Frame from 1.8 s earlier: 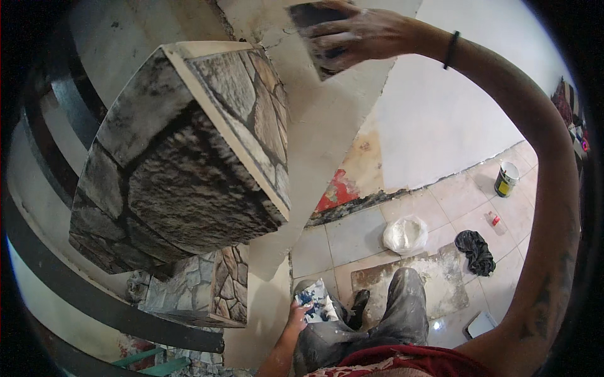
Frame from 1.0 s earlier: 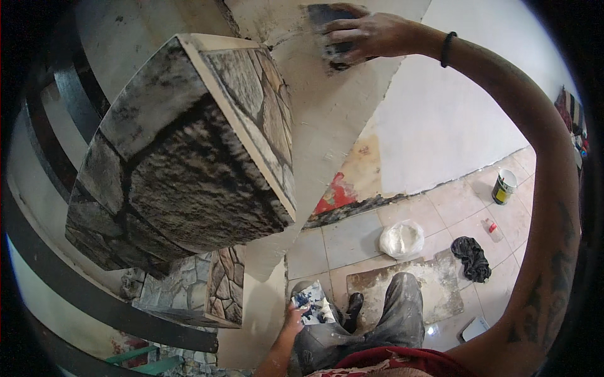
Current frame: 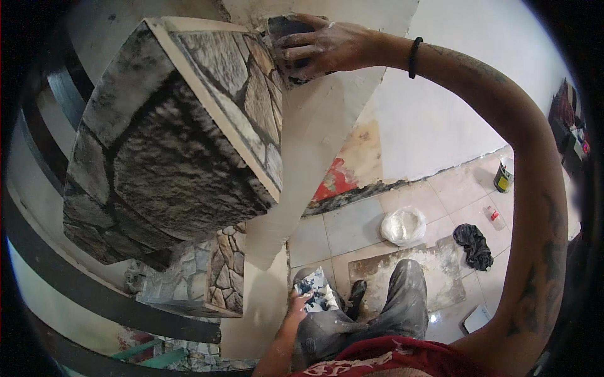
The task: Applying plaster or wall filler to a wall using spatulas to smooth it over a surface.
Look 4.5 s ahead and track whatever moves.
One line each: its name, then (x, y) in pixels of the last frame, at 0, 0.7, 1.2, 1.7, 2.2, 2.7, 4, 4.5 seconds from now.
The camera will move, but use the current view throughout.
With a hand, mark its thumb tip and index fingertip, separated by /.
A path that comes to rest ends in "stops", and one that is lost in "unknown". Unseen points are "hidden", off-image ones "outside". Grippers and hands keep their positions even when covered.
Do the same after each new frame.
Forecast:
dark metal scraper blade: (294, 47) (424, 191) (399, 259) (310, 8) (319, 51) (333, 123) (379, 231) (382, 228)
shiny blue scraper blade with plaster: (315, 290) (343, 246) (373, 248) (325, 310) (322, 310) (329, 306) (326, 245) (322, 255)
left hand: (311, 295)/(308, 285) (339, 251)/(335, 239) (374, 252)/(381, 241) (318, 309)/(323, 302) (313, 309)/(316, 303) (321, 307)/(325, 298) (319, 253)/(316, 241) (309, 264)/(310, 254)
right hand: (314, 70)/(302, 72) (429, 212)/(438, 172) (417, 287)/(412, 264) (313, 25)/(298, 4) (301, 70)/(286, 49) (326, 136)/(314, 117) (384, 253)/(382, 214) (392, 243)/(369, 226)

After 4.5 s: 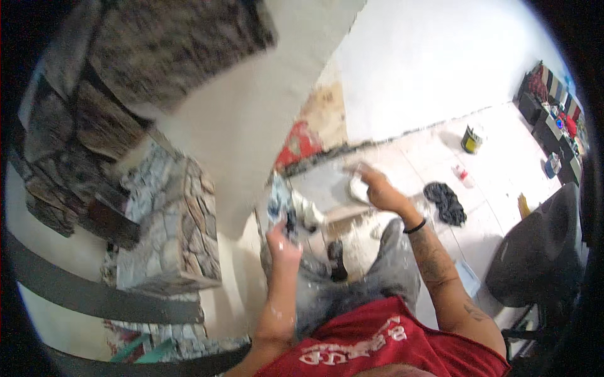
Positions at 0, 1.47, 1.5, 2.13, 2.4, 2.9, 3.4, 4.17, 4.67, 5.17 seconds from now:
dark metal scraper blade: (353, 172) outside outside (293, 62) (332, 153) (335, 204) (268, 47) (273, 43) (304, 111) (303, 28)
shiny blue scraper blade with plaster: (293, 207) (316, 269) (315, 269) (317, 270) (311, 250) (295, 217) (326, 277) stops
left hand: (280, 218)/(280, 208) (307, 268)/(310, 261) (306, 268)/(309, 262) (309, 271)/(309, 263) (300, 249)/(302, 239) (287, 229)/(285, 215) (318, 281)/(320, 272) (315, 285)/(316, 278) (313, 278)/(313, 268) (314, 277)/(316, 270)
right hand: (365, 187)/(339, 169) outside outside (287, 79)/(268, 57) (338, 172)/(324, 139) (349, 214)/(326, 197) (270, 61)/(241, 49) (272, 59)/(247, 47) (305, 128)/(282, 115) (303, 47)/(279, 32)

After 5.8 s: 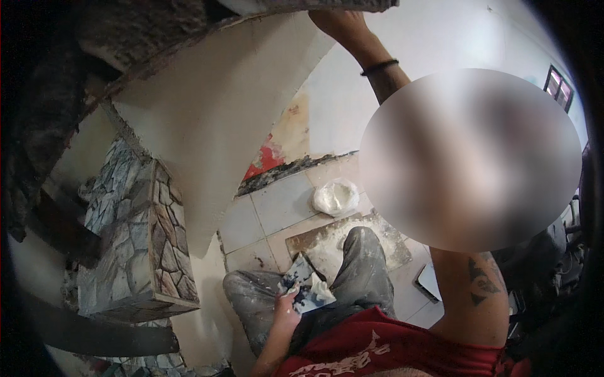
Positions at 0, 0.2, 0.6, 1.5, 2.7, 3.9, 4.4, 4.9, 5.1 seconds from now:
dark metal scraper blade: (304, 23) (304, 18) (310, 169) (309, 243) outside outside (295, 56) outside (306, 29)
shiny blue scraper blade with plaster: (307, 286) (310, 283) (287, 268) (275, 234) (280, 289) stops
left hand: (299, 288)/(300, 279) (301, 285)/(302, 276) (279, 272)/(277, 262) (273, 235)/(266, 225) (274, 291)/(276, 285) stops
right hand: (314, 11)/outside (293, 33)/(282, 16) (314, 189)/(305, 165) (325, 251)/(305, 239) outside outside (287, 65)/(274, 48) outside (299, 44)/(283, 21)

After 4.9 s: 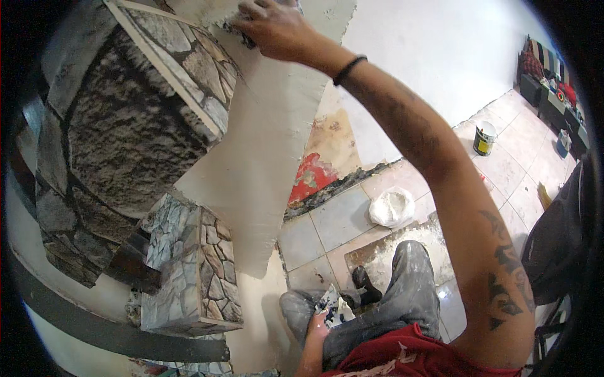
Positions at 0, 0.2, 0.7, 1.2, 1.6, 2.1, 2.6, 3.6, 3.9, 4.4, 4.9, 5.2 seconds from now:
dark metal scraper blade: (257, 19) (294, 63) (252, 26) (289, 105) (358, 215) (375, 234) (369, 244) (349, 280) (362, 236) (371, 236) (381, 230) (371, 247)
shiny blue scraper blade with plaster: (334, 308) (334, 307) (334, 307) (334, 306) (309, 243) (316, 244) (327, 251) (315, 256) (328, 256) (322, 255) (315, 260) (317, 257)
left hand: (329, 310)/(331, 301) (329, 310)/(331, 301) (328, 310)/(330, 303) (327, 307)/(330, 300) (310, 257)/(302, 245) (315, 250)/(305, 237) (325, 254)/(317, 244) (311, 255)/(312, 252) (321, 259)/(318, 248) (318, 257)/(311, 249) (312, 262)/(303, 254) (316, 257)/(308, 250)
right hand: (254, 29)/(235, 17) (295, 79)/(267, 65) (265, 38)/(238, 24) (292, 123)/(267, 111) (368, 236)/(359, 200) (383, 246)/(376, 229) (377, 267)/(372, 246) (360, 278)/(348, 269) (376, 249)/(362, 227) (383, 254)/(380, 249) (393, 257)/(389, 248) (371, 265)/(371, 239)

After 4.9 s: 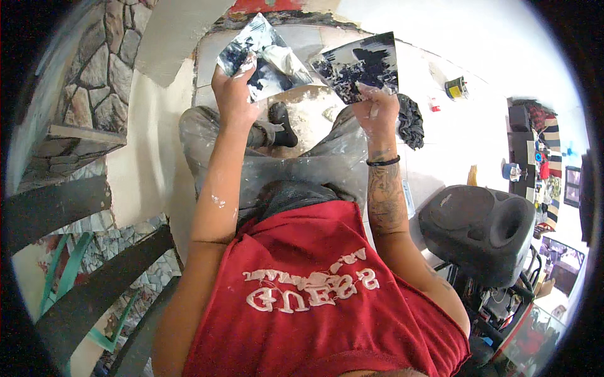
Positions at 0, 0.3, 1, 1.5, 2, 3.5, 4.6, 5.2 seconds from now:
dark metal scraper blade: (359, 68) (348, 75) (322, 103) (310, 73) hidden hidden hidden (359, 59)
shiny blue scraper blade with plaster: (263, 58) (270, 53) (284, 49) (279, 34) (260, 122) (261, 125) (253, 125) (314, 26)
left hand: (257, 59)/(248, 46) (270, 52)/(261, 41) (274, 46)/(268, 34) (273, 41)/(268, 33) (245, 120)/(248, 114) (253, 123)/(258, 123) (248, 122)/(254, 117) (309, 29)/(302, 9)
right hand: (356, 104)/(356, 92) (336, 96)/(352, 67) (324, 114)/(333, 84) (328, 99)/(306, 72) unknown

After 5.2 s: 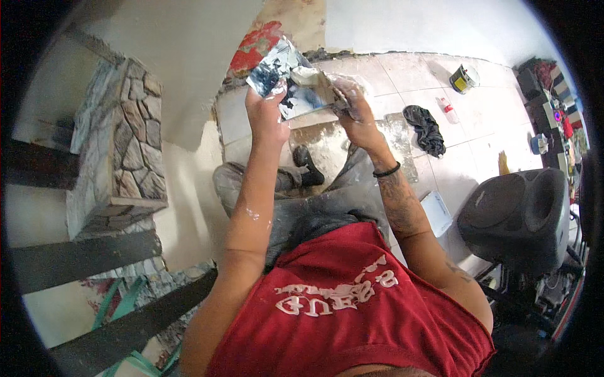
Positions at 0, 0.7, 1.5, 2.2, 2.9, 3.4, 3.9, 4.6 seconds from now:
dark metal scraper blade: (338, 94) (330, 119) hidden hidden hidden (355, 21) (337, 105) outside
shiny blue scraper blade with plaster: (288, 80) (279, 79) (275, 159) (284, 152) (284, 142) (283, 109) (273, 90) (272, 117)
left hand: (285, 85)/(274, 69) (271, 82)/(261, 72) (268, 167)/(260, 157) (281, 159)/(274, 146) (288, 154)/(282, 141) (281, 119)/(274, 103) (274, 96)/(264, 81) (266, 119)/(260, 112)
right hand: (345, 114)/(339, 80) (355, 136)/(327, 120) unknown

